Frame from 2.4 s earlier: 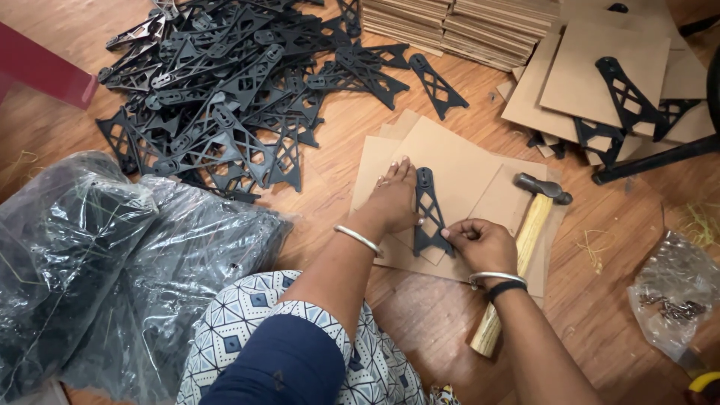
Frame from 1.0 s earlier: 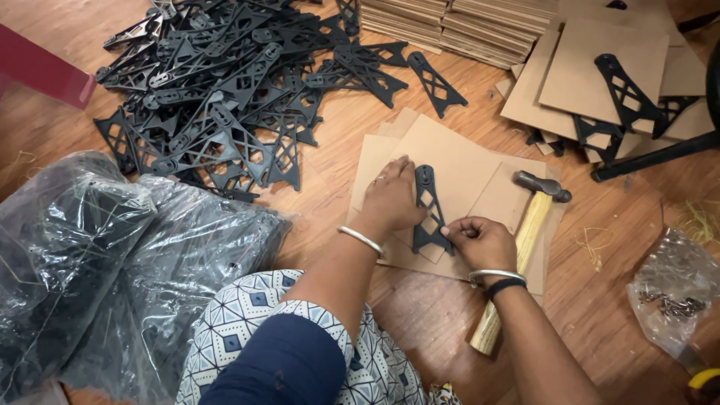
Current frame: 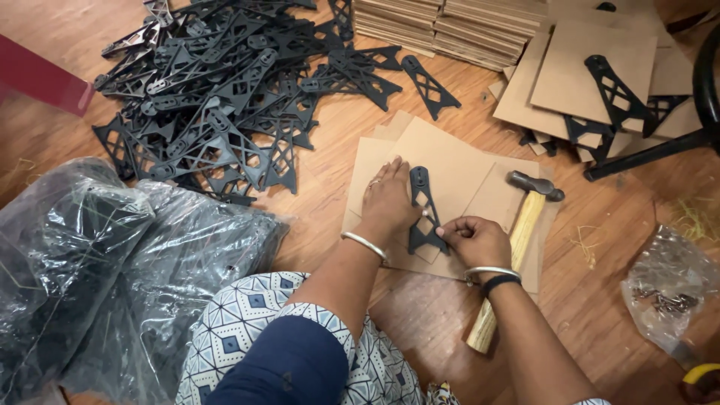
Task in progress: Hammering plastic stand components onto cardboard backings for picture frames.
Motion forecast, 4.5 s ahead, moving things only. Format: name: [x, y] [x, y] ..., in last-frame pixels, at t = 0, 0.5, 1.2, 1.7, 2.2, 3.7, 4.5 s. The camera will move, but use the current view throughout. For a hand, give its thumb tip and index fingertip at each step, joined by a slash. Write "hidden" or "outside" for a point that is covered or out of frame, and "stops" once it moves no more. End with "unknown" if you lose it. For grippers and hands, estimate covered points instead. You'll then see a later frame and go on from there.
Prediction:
wooden-handled hammer: [520, 241] [520, 241] [520, 241] [520, 241] [520, 241] [520, 241] [539, 255]
left hand: [421, 212]/[403, 163] [420, 216]/[403, 162] [421, 214]/[404, 163] [423, 213]/[395, 161] [423, 212]/[395, 160] [408, 202]/[393, 160] [422, 207]/[396, 158]
right hand: [439, 232]/[445, 232] [438, 233]/[445, 233] [540, 230]/[540, 227] [660, 303]/[683, 313] [681, 266]/[692, 268] [411, 164]/[421, 170] [520, 265]/[522, 272]

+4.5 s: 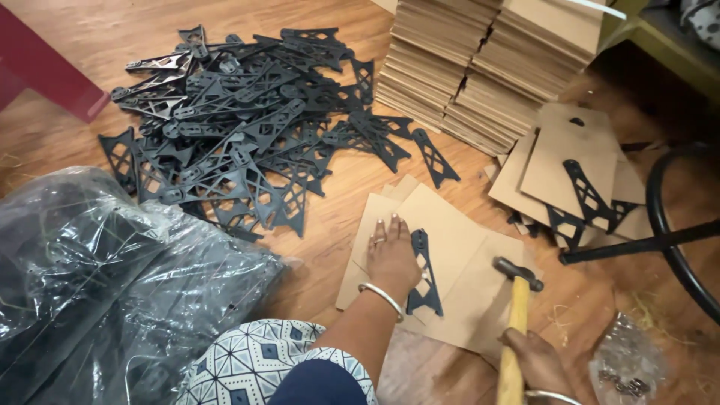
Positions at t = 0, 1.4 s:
wooden-handled hammer: [516, 326] [512, 251]
right hand: [500, 334]/[500, 341] [477, 298]/[499, 278]

